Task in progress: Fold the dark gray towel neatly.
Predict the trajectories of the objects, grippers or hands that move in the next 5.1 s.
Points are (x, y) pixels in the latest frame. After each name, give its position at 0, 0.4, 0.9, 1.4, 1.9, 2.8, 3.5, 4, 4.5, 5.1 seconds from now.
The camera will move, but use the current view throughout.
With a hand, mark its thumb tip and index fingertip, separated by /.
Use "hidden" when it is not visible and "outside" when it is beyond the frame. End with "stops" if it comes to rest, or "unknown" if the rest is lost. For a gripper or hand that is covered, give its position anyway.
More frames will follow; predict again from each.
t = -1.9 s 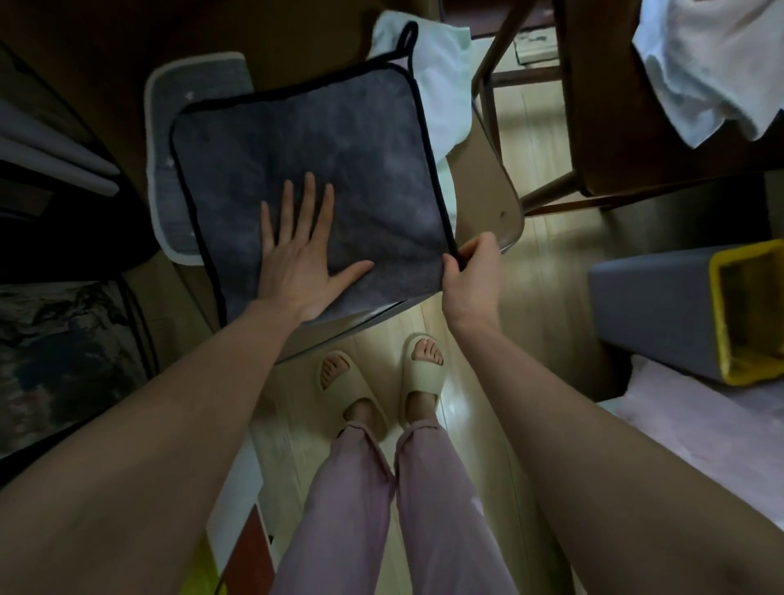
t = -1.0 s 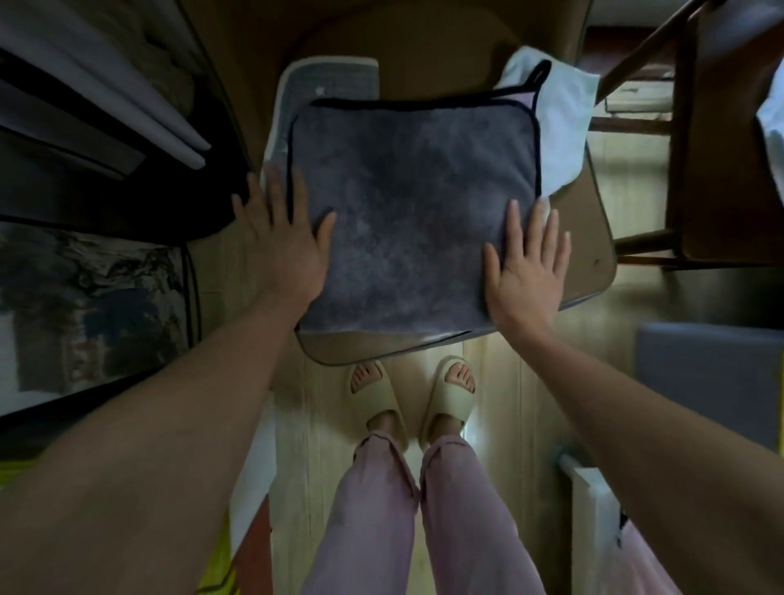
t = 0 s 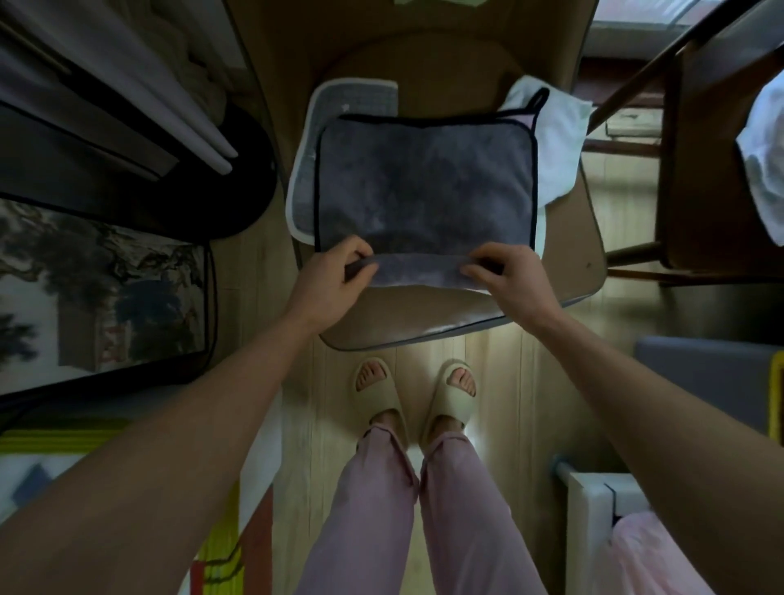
dark gray towel with black trim: (426, 202) (428, 195) (430, 169) (433, 153) (432, 154) (429, 162) (431, 161) (435, 159) (431, 154) (491, 150)
left hand: (376, 265)/(372, 262) (358, 244)/(363, 235) (343, 123)/(329, 132) (344, 87)/(324, 109) (351, 92)/(323, 96) (332, 148)/(310, 115) (374, 137)/(346, 111) (333, 118)/(337, 154) (352, 93)/(353, 111) (542, 133)/(529, 120)
right hand: (464, 266)/(465, 268) (493, 245)/(487, 240) (513, 192)/(521, 193) (531, 108)/(528, 129) (519, 111)/(528, 125) (402, 169)/(420, 127) (445, 149)/(464, 111) (422, 150)/(431, 115) (454, 123)/(451, 109) (582, 114)/(529, 132)

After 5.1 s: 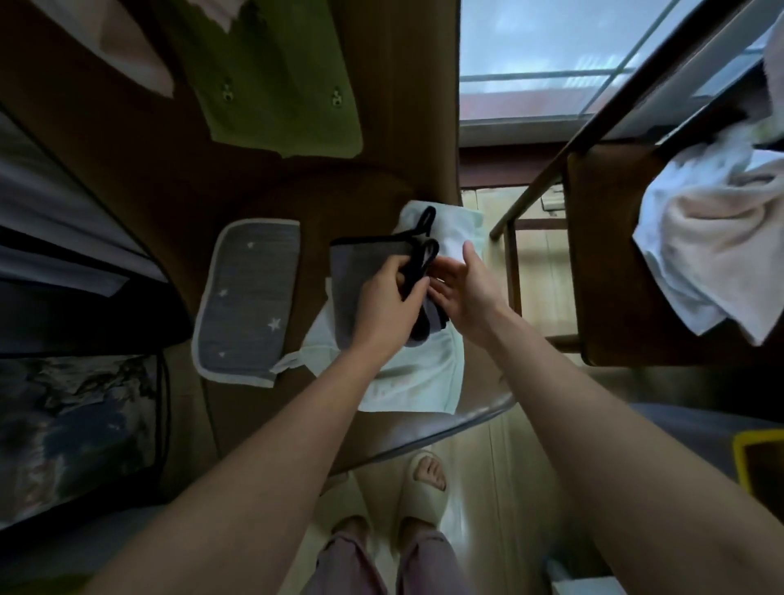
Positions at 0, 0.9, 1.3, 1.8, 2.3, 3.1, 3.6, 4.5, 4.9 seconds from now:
dark gray towel with black trim: (380, 288) (383, 293) (380, 294) (378, 282) (375, 296) (302, 323) hidden hidden hidden
left hand: (422, 272)/(414, 257) (348, 250)/(340, 233) (357, 252)/(344, 248) (356, 244)/(343, 251) (354, 257)/(340, 253) (261, 174)/(153, 195) unknown
right hand: (465, 247)/(424, 260) (416, 245)/(425, 228) (410, 251)/(419, 261) (401, 227)/(408, 234) (386, 249)/(385, 237) (290, 89)/(338, 161) unknown

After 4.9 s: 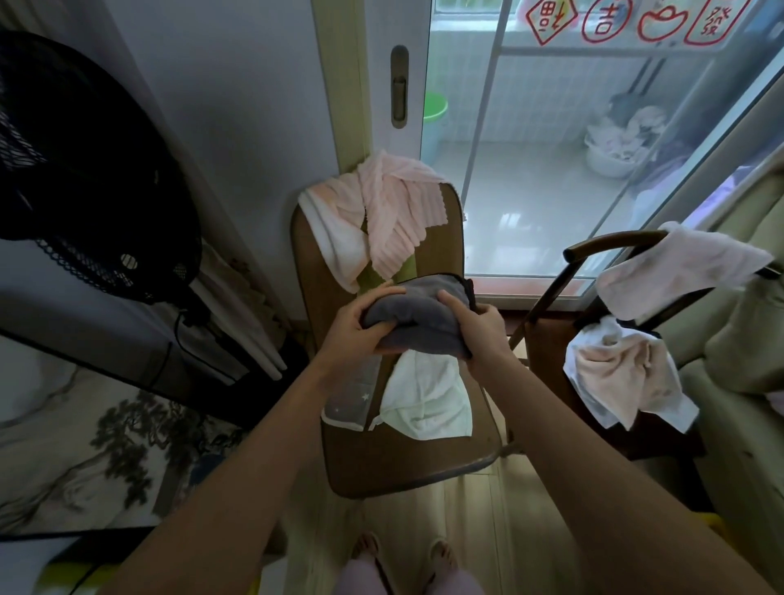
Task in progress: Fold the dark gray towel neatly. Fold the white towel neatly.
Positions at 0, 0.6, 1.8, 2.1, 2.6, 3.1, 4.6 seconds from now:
dark gray towel with black trim: (420, 317) (432, 279) (433, 378) (455, 366) (435, 352) (412, 348) hidden
white towel with pale green border: (423, 393) (423, 393) (423, 393) (436, 354) (406, 360) (387, 366) (446, 294)
left hand: (393, 314)/(403, 290) (399, 268)/(412, 278) (418, 352)/(410, 353) (420, 354)/(403, 347) (372, 366)/(373, 368) (367, 370)/(370, 377) (388, 300)/(376, 297)
right hand: (437, 293)/(455, 307) (455, 273)/(476, 247) (447, 366)/(447, 365) (471, 352)/(472, 348) (451, 340)/(456, 336) (408, 361)/(403, 341) (410, 310)/(410, 319)

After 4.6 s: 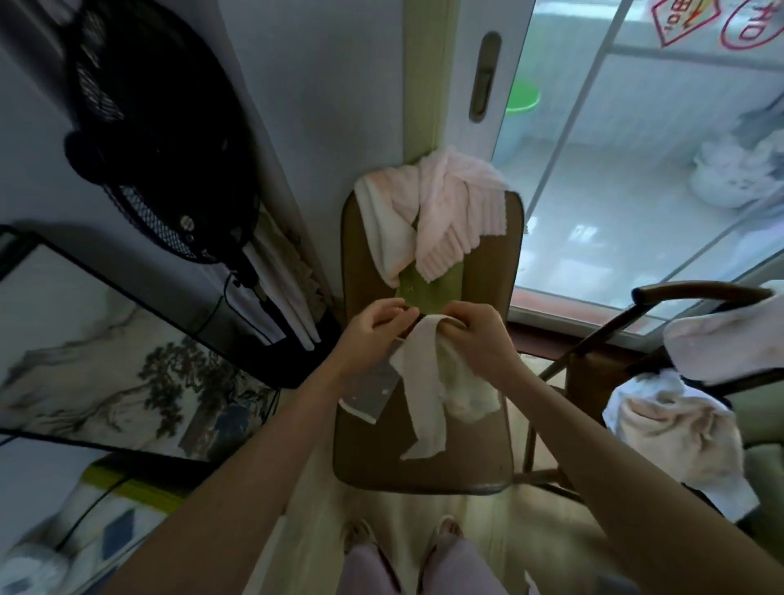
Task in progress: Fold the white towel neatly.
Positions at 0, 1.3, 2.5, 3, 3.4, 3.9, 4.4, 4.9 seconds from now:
white towel with pale green border: (441, 374) (307, 381) (293, 388) (325, 400) (306, 458) (319, 451) (299, 435) (293, 370)
left hand: (417, 310)/(408, 301) (370, 268)/(376, 301) (387, 293)/(391, 290) (381, 305)/(383, 301) (386, 302)/(387, 293) (380, 296)/(385, 275) (375, 282)/(373, 281) (334, 259)/(338, 261)
right hand: (439, 323)/(436, 334) (433, 271)/(423, 276) (404, 284)/(398, 284) (421, 288)/(426, 291) (405, 297)/(406, 292) (397, 284)/(387, 276) (390, 298)/(389, 298) (386, 321)/(383, 327)

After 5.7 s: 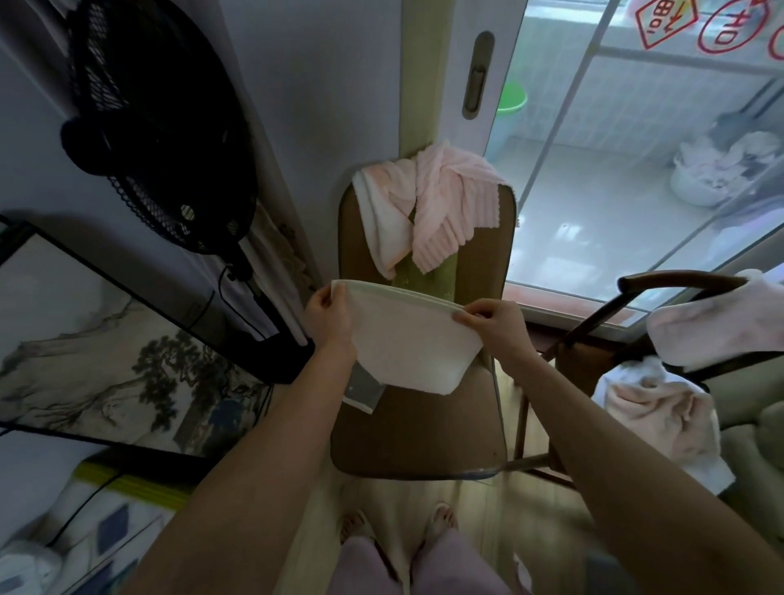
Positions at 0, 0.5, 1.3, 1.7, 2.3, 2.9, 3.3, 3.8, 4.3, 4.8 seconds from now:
white towel with pale green border: (408, 336) (417, 334) (429, 400) (446, 358) (447, 415) (441, 426) (435, 422) (433, 421) (440, 416) (444, 413)
left hand: (337, 282)/(335, 283) (337, 293)/(333, 298) (369, 348)/(362, 350) (388, 341)/(389, 345) (404, 423)/(405, 435) (401, 412)/(399, 416) (392, 403)/(388, 404) (391, 404)/(383, 403) (399, 393)/(392, 393) (433, 402)/(433, 394)
right hand: (451, 314)/(455, 320) (477, 301)/(485, 299) (490, 361)/(493, 359) (505, 341)/(502, 343) (501, 428)/(496, 433) (478, 414)/(481, 414) (468, 400)/(472, 397) (467, 396)/(470, 402) (477, 394)/(479, 401) (479, 397)/(483, 400)

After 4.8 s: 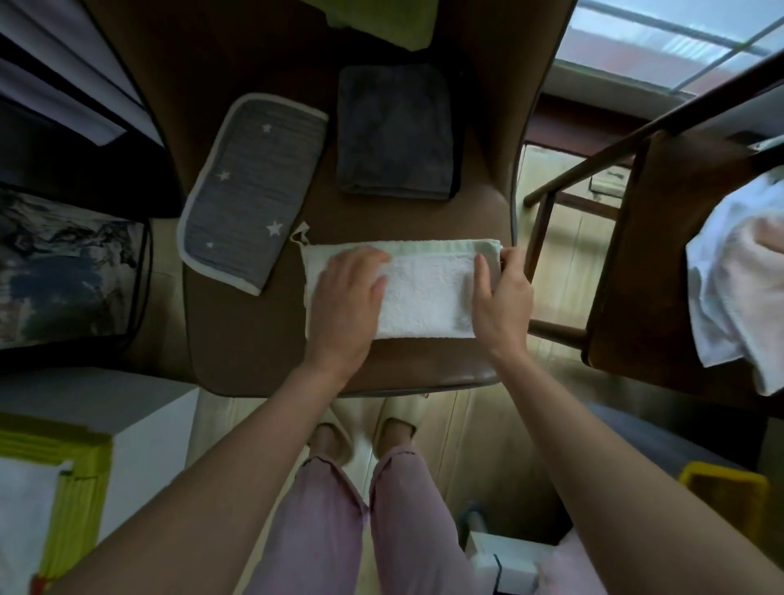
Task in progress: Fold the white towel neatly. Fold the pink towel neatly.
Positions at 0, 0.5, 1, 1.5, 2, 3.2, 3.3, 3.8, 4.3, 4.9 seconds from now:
white towel with pale green border: (404, 290) (404, 280) (409, 281) (412, 281) (397, 280) (401, 269) (407, 267) (410, 271) (389, 274) (389, 274)
left hand: (379, 272)/(381, 254) (453, 295)/(453, 242) (457, 298)/(458, 245) (343, 263)/(346, 238) (321, 285)/(312, 260) (371, 267)/(362, 218) (373, 268)/(362, 218) (377, 273)/(363, 221) (245, 150)/(254, 171) unknown
right hand: (479, 254)/(486, 257) (489, 277)/(485, 289) (486, 279)/(492, 242) (413, 289)/(419, 241) (367, 281)/(375, 233) (425, 267)/(442, 221) (445, 270)/(463, 224) (454, 257)/(470, 216) (436, 115)/(439, 100) unknown

